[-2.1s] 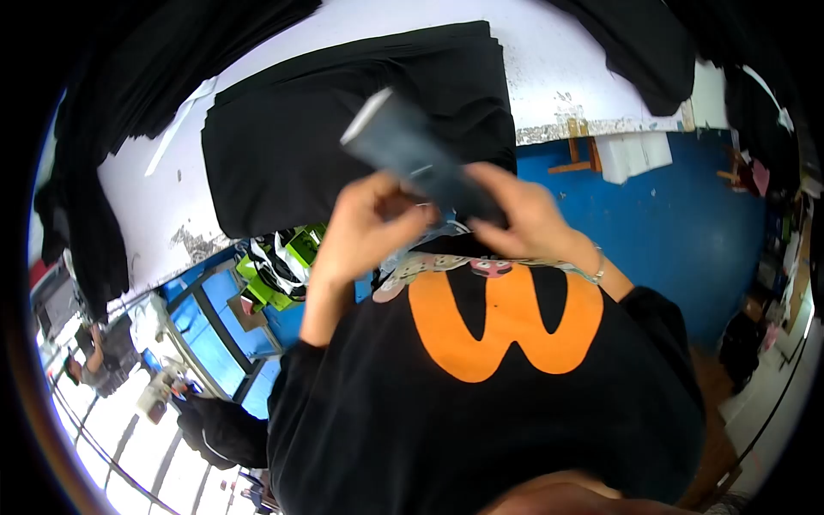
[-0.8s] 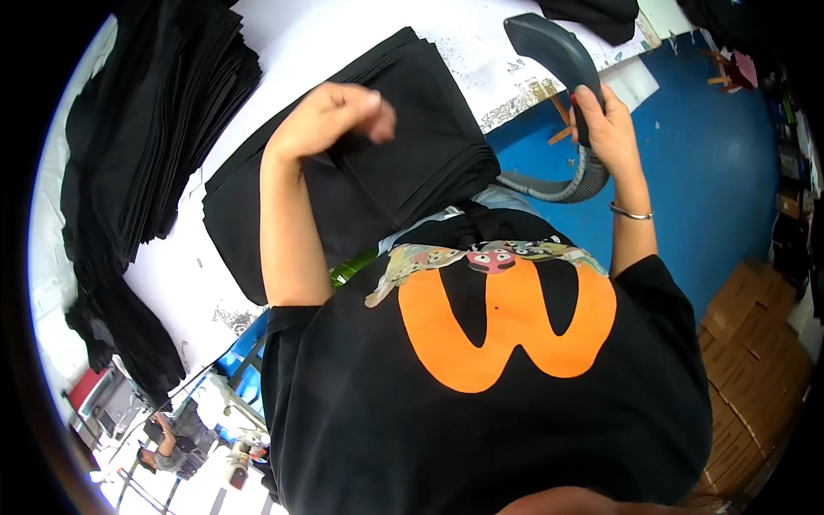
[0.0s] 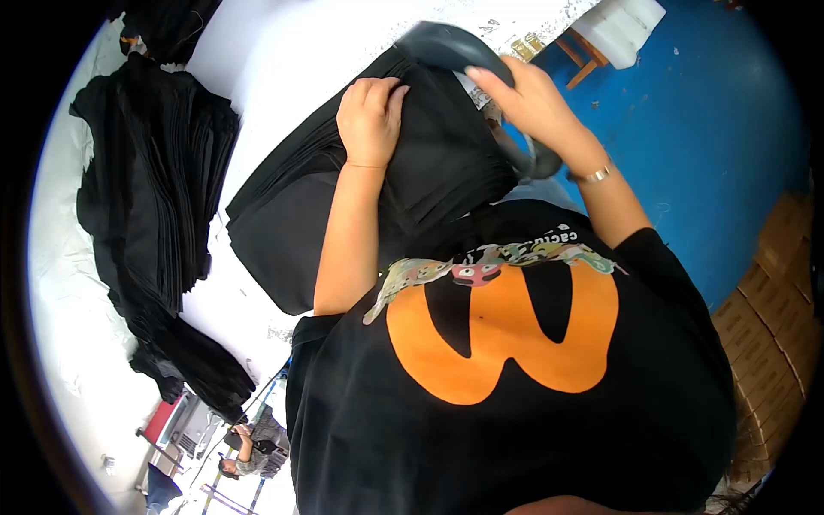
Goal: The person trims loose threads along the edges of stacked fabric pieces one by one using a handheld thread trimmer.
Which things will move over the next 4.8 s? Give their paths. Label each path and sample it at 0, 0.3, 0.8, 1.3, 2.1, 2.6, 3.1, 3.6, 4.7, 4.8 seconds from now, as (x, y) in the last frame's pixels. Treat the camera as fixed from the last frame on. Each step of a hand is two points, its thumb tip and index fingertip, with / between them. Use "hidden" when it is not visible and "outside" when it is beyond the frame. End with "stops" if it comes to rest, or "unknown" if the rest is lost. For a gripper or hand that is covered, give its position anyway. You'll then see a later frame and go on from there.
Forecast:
dark gray handheld thread trimmer: (466, 53) (476, 77) (472, 51) (504, 83) (478, 39) (493, 56) (481, 55) (503, 32) (494, 53) (492, 61)
stack of black fabric pieces: (380, 180) (381, 173) (384, 170) (384, 167) (388, 161) (386, 162) (394, 161) (393, 160) (383, 163) (385, 165)
left hand: (409, 90)/(398, 82) (401, 86)/(393, 88) (401, 79)/(392, 76) (389, 106)/(389, 105) (401, 76)/(395, 72) (405, 77)/(392, 75) (401, 84)/(402, 82) (423, 75)/(403, 58) (414, 84)/(400, 76) (413, 82)/(402, 79)
right hand: (473, 76)/(486, 73) (485, 98)/(509, 97) (479, 73)/(497, 77) (517, 106)/(522, 104) (491, 53)/(505, 80) (506, 70)/(527, 89) (498, 73)/(506, 73) (519, 40)/(523, 72) (512, 60)/(523, 84) (505, 70)/(520, 92)

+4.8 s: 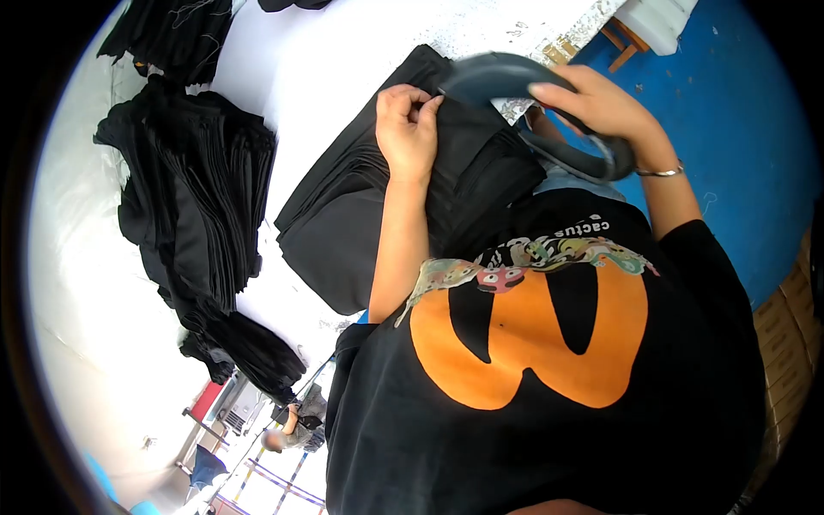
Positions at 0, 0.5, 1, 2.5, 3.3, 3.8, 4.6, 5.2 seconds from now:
dark gray handheld thread trimmer: (515, 77) (481, 55) (509, 84) (458, 61) (500, 70) (474, 66) (467, 55) (481, 64)
left hand: (438, 99)/(426, 99) (432, 107)/(412, 94) (429, 108)/(412, 112) (417, 90)/(396, 79) (401, 100)/(398, 90) (401, 100)/(401, 97) (406, 92)/(403, 86) (400, 103)/(400, 95)
right hand: (528, 91)/(548, 107) (496, 76)/(519, 84) (522, 103)/(550, 115) (466, 83)/(498, 82) (511, 88)/(537, 89) (488, 84)/(513, 82) (481, 71)/(499, 70) (497, 79)/(518, 77)

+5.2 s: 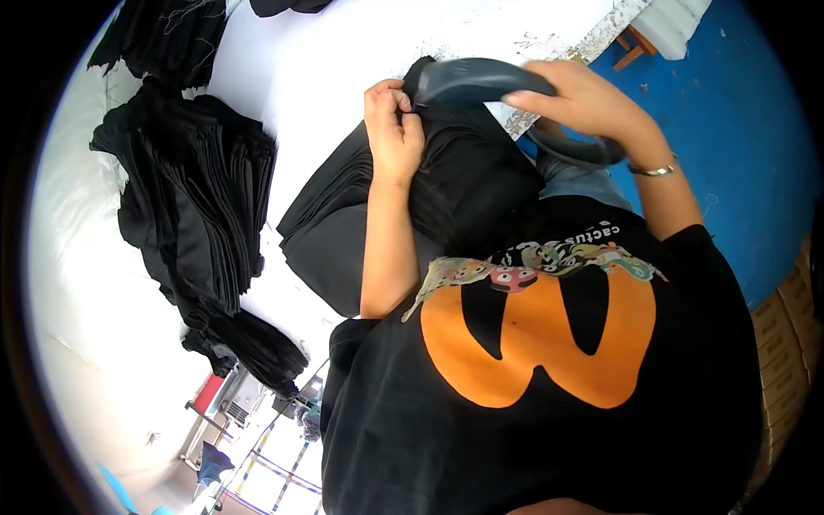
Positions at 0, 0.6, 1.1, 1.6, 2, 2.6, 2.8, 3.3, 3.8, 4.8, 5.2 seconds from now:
dark gray handheld thread trimmer: (489, 80) (507, 104) (459, 85) (525, 84) (480, 56) (474, 62) (505, 80) (474, 67) (485, 72) (460, 72) (455, 88)
left hand: (404, 115)/(404, 107) (396, 134)/(390, 125) (398, 107)/(393, 104) (403, 182)/(427, 179) (413, 88)/(404, 85) (434, 154)/(432, 158) (411, 87)/(402, 83) (405, 105)/(406, 108) (428, 101)/(407, 92) (419, 108)/(404, 109) (398, 124)/(370, 120)
right hand: (506, 99)/(526, 93) (526, 121)/(538, 123) (472, 112)/(490, 100) (544, 112)/(554, 111) (494, 79)/(520, 95) (490, 82)/(517, 88) (510, 92)/(532, 100) (486, 89)/(508, 89) (502, 91)/(527, 93) (473, 92)/(501, 89) (466, 114)/(501, 92)

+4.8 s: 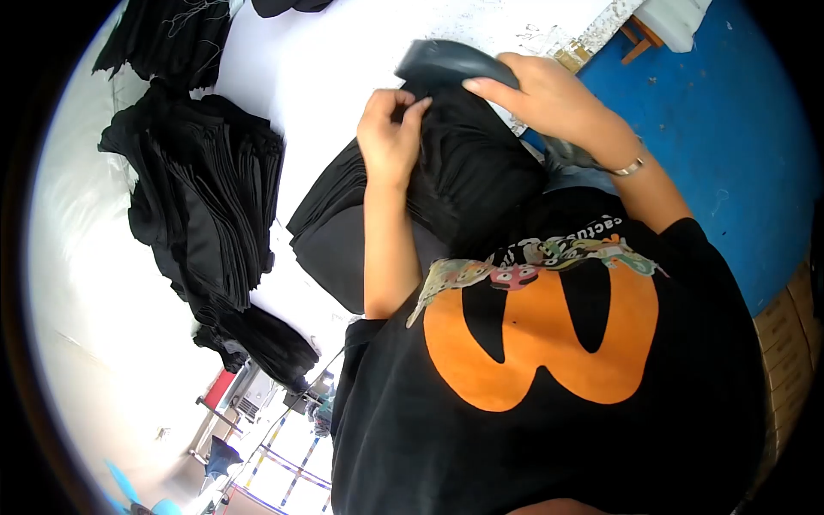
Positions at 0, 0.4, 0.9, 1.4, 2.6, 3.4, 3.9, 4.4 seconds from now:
dark gray handheld thread trimmer: (463, 66) (459, 82) (512, 93) (451, 72) (446, 220) (438, 51) (479, 67) (444, 72)
stack of black fabric pieces: (418, 188) (413, 196) (410, 196) (413, 199) (401, 211) (404, 203) (394, 209) (403, 208)
left hand: (424, 103)/(409, 104) (404, 119)/(376, 116) (426, 91)/(407, 86) (411, 97)/(418, 83) (408, 105)/(388, 107) (411, 82)/(415, 74) (405, 116)/(418, 123) (418, 96)/(401, 96)
right hand: (477, 86)/(506, 82) (470, 107)/(506, 85) (526, 115)/(552, 113) (469, 88)/(499, 100) (462, 245)/(482, 207) (456, 56)/(476, 73) (490, 89)/(516, 92) (458, 95)/(489, 87)

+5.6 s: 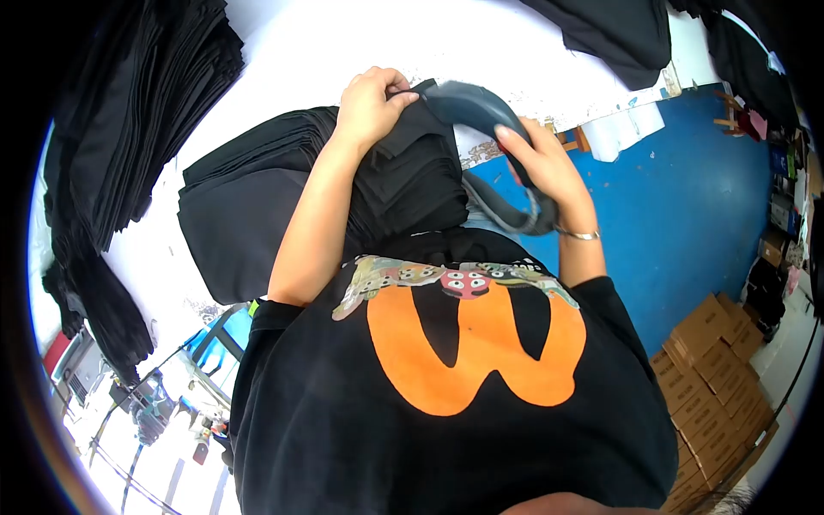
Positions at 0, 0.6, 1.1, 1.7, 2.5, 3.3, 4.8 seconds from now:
dark gray handheld thread trimmer: (487, 112) (469, 76) (413, 166) (463, 110) (474, 88) (491, 86) (467, 102)
left hand: (410, 99)/(403, 83) (419, 88)/(421, 85) (371, 112)/(361, 109) (393, 141)/(368, 144) (410, 90)/(414, 87) (412, 124)/(405, 92) (401, 130)/(390, 133)
right hand: (500, 127)/(503, 145) (490, 96)/(487, 117) (433, 192)/(445, 166) (472, 135)/(491, 136) (491, 101)/(486, 128) (498, 109)/(502, 126) (474, 119)/(481, 143)

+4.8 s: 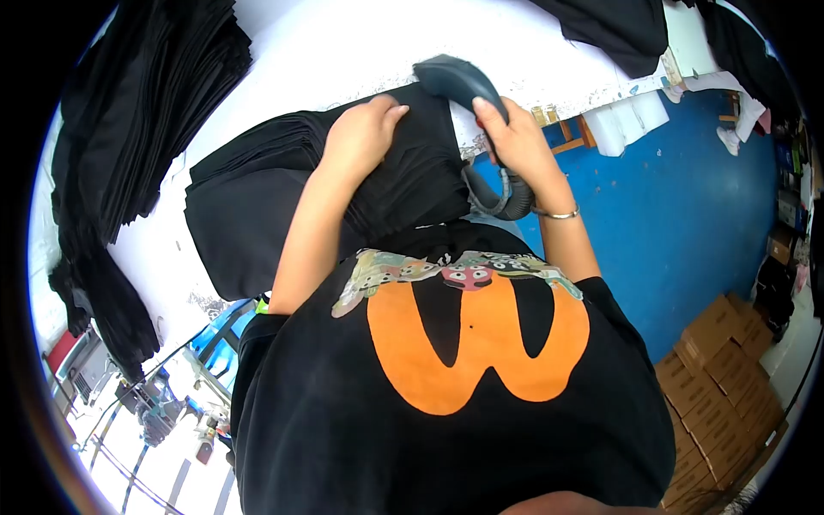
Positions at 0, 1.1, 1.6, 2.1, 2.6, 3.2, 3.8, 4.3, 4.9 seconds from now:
dark gray handheld thread trimmer: (469, 86) (451, 95) (468, 125) (461, 98) (503, 87) (481, 95) (517, 79) (486, 121) (466, 103)
stack of black fabric pieces: (332, 188) (329, 179) (338, 166) (333, 190) (331, 188) (317, 191) (308, 196) (332, 190) (331, 188)
left hand: (405, 116)/(394, 120) (395, 101)/(388, 99) (380, 112)/(366, 109) (404, 87)/(403, 80) (415, 108)/(400, 94) (375, 228)/(373, 224) (387, 118)/(378, 110) (404, 94)/(399, 80) (388, 141)/(382, 142)
right hand: (475, 101)/(484, 128) (458, 116)/(470, 125) (477, 142)/(491, 145) (466, 121)/(484, 130) (506, 107)/(511, 125) (483, 121)/(505, 125) (524, 96)/(529, 119) (498, 131)/(502, 149) (476, 122)/(483, 126)

